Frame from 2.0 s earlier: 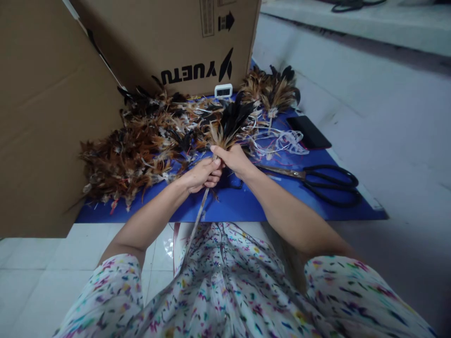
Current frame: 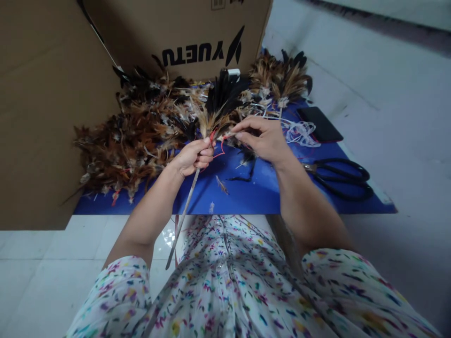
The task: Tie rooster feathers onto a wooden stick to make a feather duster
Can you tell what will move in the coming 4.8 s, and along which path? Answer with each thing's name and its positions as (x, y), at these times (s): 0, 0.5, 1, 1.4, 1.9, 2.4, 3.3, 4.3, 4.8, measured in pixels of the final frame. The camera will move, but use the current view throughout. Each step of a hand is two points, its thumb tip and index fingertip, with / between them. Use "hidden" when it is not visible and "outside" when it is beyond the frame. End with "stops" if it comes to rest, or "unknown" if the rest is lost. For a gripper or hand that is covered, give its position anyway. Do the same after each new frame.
feather duster on a wooden stick: (209, 134) (215, 138) (218, 139) (212, 136) (208, 135) (228, 145) (215, 143) (216, 152) (214, 152)
short red string: (222, 147) (222, 159) (224, 162) (217, 157) (217, 145) (222, 147) (216, 162) stops
left hand: (213, 138)/(212, 146) (221, 145)/(215, 154) (224, 147)/(219, 155) (218, 142)/(213, 149) (218, 140)/(208, 149) (233, 158)/(224, 161) (212, 168)/(199, 179) (225, 160)/(210, 171) (222, 158)/(209, 171)
right hand: (235, 135)/(230, 134) (229, 138)/(223, 143) (227, 140)/(220, 142) (232, 128)/(233, 133) (218, 142)/(224, 150) (209, 136)/(220, 138) (208, 145)/(220, 150) (223, 165)/(223, 172) (222, 164)/(221, 168)

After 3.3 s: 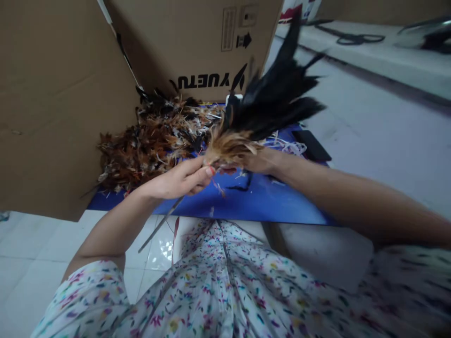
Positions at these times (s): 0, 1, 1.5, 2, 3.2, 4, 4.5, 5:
short red string: (219, 169) (219, 171) (219, 172) (224, 169) (230, 158) stops
left hand: (216, 172)/(205, 180) (227, 168)/(213, 177) (224, 167)/(212, 177) (228, 165)/(220, 175) (236, 156)/(226, 163) (236, 158)/(227, 165) stops
right hand: (214, 155)/(223, 160) (225, 173)/(225, 178) (224, 172)/(223, 175) (228, 165)/(230, 168) (233, 157)/(234, 157) (233, 158)/(232, 159) (235, 161)/(229, 162) (233, 165)/(226, 162)

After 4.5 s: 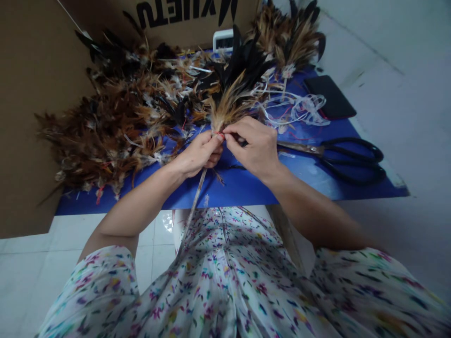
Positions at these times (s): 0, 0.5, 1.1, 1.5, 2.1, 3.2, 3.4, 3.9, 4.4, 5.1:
left hand: (234, 131)/(217, 142) (231, 131)/(218, 143) (230, 129)/(217, 143) (231, 133)/(218, 143) (233, 140)/(218, 144) stops

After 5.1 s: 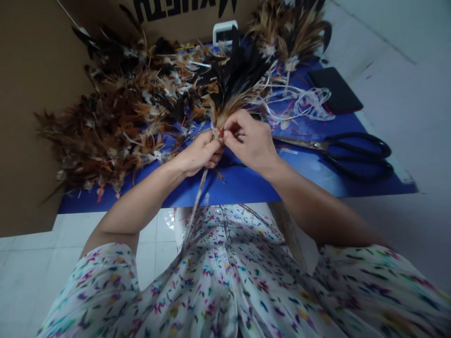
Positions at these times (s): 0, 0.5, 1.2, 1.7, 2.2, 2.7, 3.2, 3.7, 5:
right hand: (227, 134)/(225, 134) (229, 135)/(222, 137) (225, 136)/(222, 138) (227, 138)/(227, 139) (225, 136)/(230, 138) (229, 138)/(230, 137) (217, 147)/(226, 136) (224, 135)/(230, 139) (230, 130)/(234, 134)

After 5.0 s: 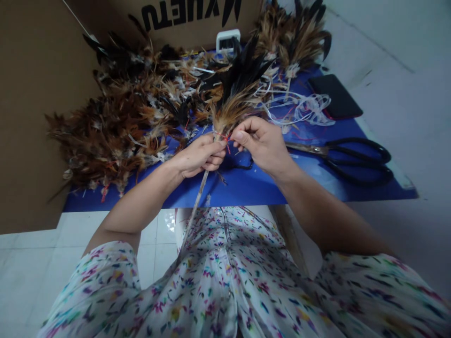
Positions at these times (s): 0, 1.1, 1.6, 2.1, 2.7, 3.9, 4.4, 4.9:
feather duster on a wooden stick: (221, 129) hidden (218, 128) (219, 125) (219, 126) (222, 127) (227, 125) (232, 124)
short red string: (228, 144) (222, 142) (227, 137) (228, 135) (227, 134) (222, 129) hidden hidden
right hand: (233, 133)/(236, 137) (226, 129)/(231, 136) (233, 125)/(237, 131) (234, 125)/(237, 132) (239, 118)/(241, 126) (212, 134)/(222, 148) (212, 124)/(210, 138) (219, 118)/(220, 142)

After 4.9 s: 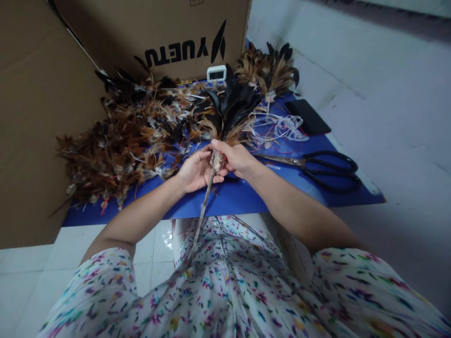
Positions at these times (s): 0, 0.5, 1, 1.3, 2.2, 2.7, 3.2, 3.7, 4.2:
feather duster on a wooden stick: (220, 143) (219, 144) (207, 138) (212, 140) (212, 135) (185, 126) (177, 121) (165, 113) (169, 111)
left hand: (214, 152)/(223, 156) (220, 154)/(225, 164) (217, 149)/(211, 158) (224, 153)/(212, 163) (214, 144)/(205, 159) (190, 129)/(188, 140) (182, 124)/(180, 136) (171, 115)/(168, 128) (173, 115)/(177, 123)
right hand: (209, 139)/(211, 157) (210, 145)/(204, 155) (211, 144)/(211, 151) (204, 140)/(204, 149) (206, 138)/(208, 152) (250, 140)/(243, 143) (249, 144)/(249, 150) (237, 142)/(232, 147) (242, 137)/(227, 138)

